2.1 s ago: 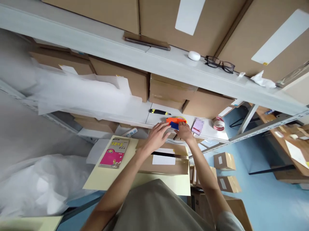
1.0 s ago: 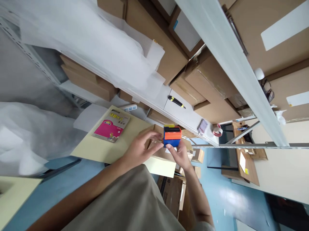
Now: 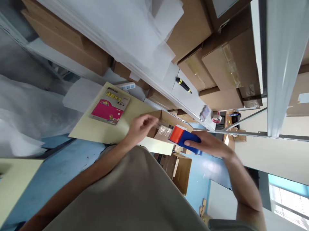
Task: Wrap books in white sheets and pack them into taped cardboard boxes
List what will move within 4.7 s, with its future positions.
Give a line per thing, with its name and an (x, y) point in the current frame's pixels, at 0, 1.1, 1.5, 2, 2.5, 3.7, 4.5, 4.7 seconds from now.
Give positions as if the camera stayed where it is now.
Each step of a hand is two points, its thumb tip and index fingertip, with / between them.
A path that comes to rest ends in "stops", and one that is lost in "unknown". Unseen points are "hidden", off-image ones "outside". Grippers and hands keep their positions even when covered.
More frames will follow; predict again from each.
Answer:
orange and blue tape dispenser: (185, 139) (185, 130) (185, 131) (192, 132) (190, 135) (210, 148) (191, 142) (187, 141)
long cardboard box with labels: (167, 128) (164, 128) (166, 130) (168, 130) (170, 133) (163, 132) stops
left hand: (157, 118)/(155, 121) (154, 120)/(151, 118) (164, 134)/(166, 119) (162, 129)/(164, 120) (161, 130)/(163, 122) (156, 123)/(152, 120) stops
right hand: (184, 143)/(192, 146) (181, 131)/(193, 138) (181, 133)/(194, 138) (188, 132)/(200, 139) (187, 136)/(195, 141) (210, 143)/(212, 146) (188, 143)/(189, 144) (187, 142)/(188, 144)

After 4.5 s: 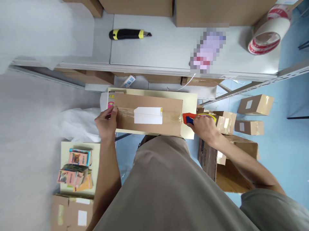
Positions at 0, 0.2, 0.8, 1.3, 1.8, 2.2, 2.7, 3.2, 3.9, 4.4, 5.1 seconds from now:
orange and blue tape dispenser: (197, 119) (193, 118) (173, 49) (154, 50) (157, 49) stops
long cardboard box with labels: (148, 116) (149, 115) (146, 114) (146, 114) (148, 115) (149, 114) (148, 113) (133, 113) (142, 116) (137, 119) (136, 112)
left hand: (115, 109)/(113, 107) (114, 108)/(114, 107) (159, 84)/(165, 63) (107, 82)/(113, 72) (109, 116)/(112, 110) (117, 120)/(118, 110) (114, 110)/(120, 110) (96, 122)/(100, 118) (117, 120)/(122, 115) (114, 115)/(117, 110) (112, 129)/(111, 126)
right hand: (187, 122)/(195, 123) (188, 120)/(196, 123) (168, 66)/(180, 57) (158, 56)/(159, 41) (167, 115)/(188, 111) (166, 113)/(187, 109) (171, 112)/(178, 115) (155, 131)/(169, 125) (159, 127)/(166, 127) (159, 121)/(165, 120) (163, 133)/(166, 130)

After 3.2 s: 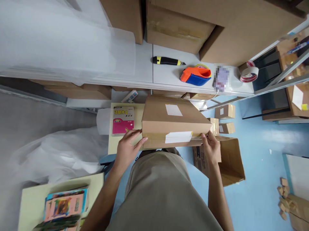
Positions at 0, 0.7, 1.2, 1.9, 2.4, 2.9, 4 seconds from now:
long cardboard box with labels: (175, 123) (163, 128) (165, 130) (163, 125) (163, 121) (167, 120) (182, 119)
left hand: (145, 136)/(144, 133) (137, 136)/(139, 130) (142, 129)/(142, 124) (141, 145)/(139, 142) (140, 141)/(140, 140) unknown
right hand: (204, 134)/(204, 130) (189, 134)/(187, 135) (192, 128)/(189, 128) (196, 138)/(192, 137) (197, 135)/(193, 132) (194, 131)/(191, 130) (122, 126)/(123, 120)

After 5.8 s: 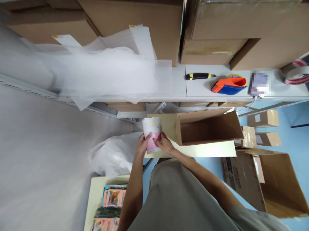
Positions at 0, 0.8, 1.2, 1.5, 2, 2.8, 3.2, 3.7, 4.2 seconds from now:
long cardboard box with labels: (208, 128) (208, 128) (208, 128) (183, 121) (201, 129) (203, 129) (201, 124) (195, 127) (194, 124)
pink and grey book: (153, 133) (218, 115) (224, 119) (226, 115) (204, 126) (199, 136) (203, 128) stops
white wrapping sheet: (153, 132) (221, 115) (227, 119) (229, 115) (204, 130) (199, 137) (203, 128) stops
left hand: (153, 133)/(151, 134) (222, 117)/(209, 118) (224, 119)/(212, 116) (211, 128)/(206, 125) (207, 145)/(207, 146) (198, 145)/(202, 141) (194, 142)/(181, 127) (198, 141)/(185, 122) (194, 128)/(188, 112)
right hand: (153, 139)/(156, 132) (241, 115)/(225, 101) (231, 117)/(227, 111) (234, 117)/(235, 110) (213, 127)/(210, 121) (204, 134)/(199, 131) (251, 129)/(250, 124) (224, 140)/(221, 127) (217, 127)/(222, 117)

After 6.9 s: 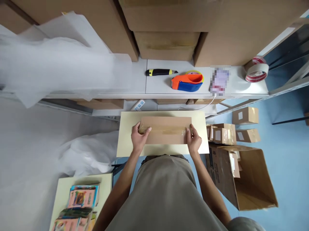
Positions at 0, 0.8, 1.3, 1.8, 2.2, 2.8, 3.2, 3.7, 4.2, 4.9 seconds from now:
orange and blue tape dispenser: (187, 82) (187, 82) (187, 82) (185, 82) (188, 118) (184, 137) (191, 150) (192, 155) (188, 155) (187, 144)
long cardboard box with labels: (166, 130) (176, 132) (181, 133) (177, 133) stops
left hand: (149, 128)/(141, 122) (162, 132)/(154, 127) (167, 121)/(166, 114) (184, 103)/(185, 94) (182, 133)/(181, 129) (170, 149)/(169, 139) (183, 159)/(184, 150) (184, 165)/(186, 157) (171, 150)/(172, 149) (141, 137)/(146, 137)
right hand: (188, 129)/(191, 125) (201, 129)/(201, 125) (202, 118)/(201, 111) (186, 89)/(188, 81) (185, 126)/(187, 119) (183, 147)/(184, 137) (192, 156)/(193, 144) (195, 159)/(194, 147) (191, 159)/(192, 149) (185, 148)/(195, 146)

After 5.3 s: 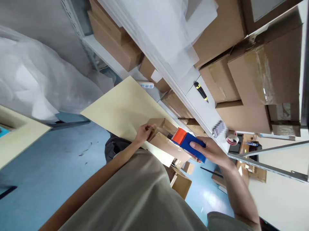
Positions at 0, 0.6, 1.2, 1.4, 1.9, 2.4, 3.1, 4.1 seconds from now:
orange and blue tape dispenser: (189, 144) (185, 143) (191, 151) (193, 153) (184, 149) (185, 151) (205, 163) (195, 151)
long cardboard box with labels: (169, 140) (167, 140) (171, 140) (171, 141) (176, 145) (177, 146) (178, 147) (175, 146)
left hand: (156, 123)/(153, 128) (163, 138)/(166, 124) (159, 135)/(163, 130) (158, 137)/(163, 130) (162, 132)/(157, 127) (162, 130)/(157, 128) (163, 131)/(158, 129) (164, 134)/(158, 131)
right hand: (189, 145)/(193, 150) (183, 145)/(191, 150) (191, 151)/(197, 156) (191, 151)/(197, 156) (181, 148)/(184, 150) (181, 149)/(183, 150) (199, 160)/(203, 165) (199, 151)/(190, 153)

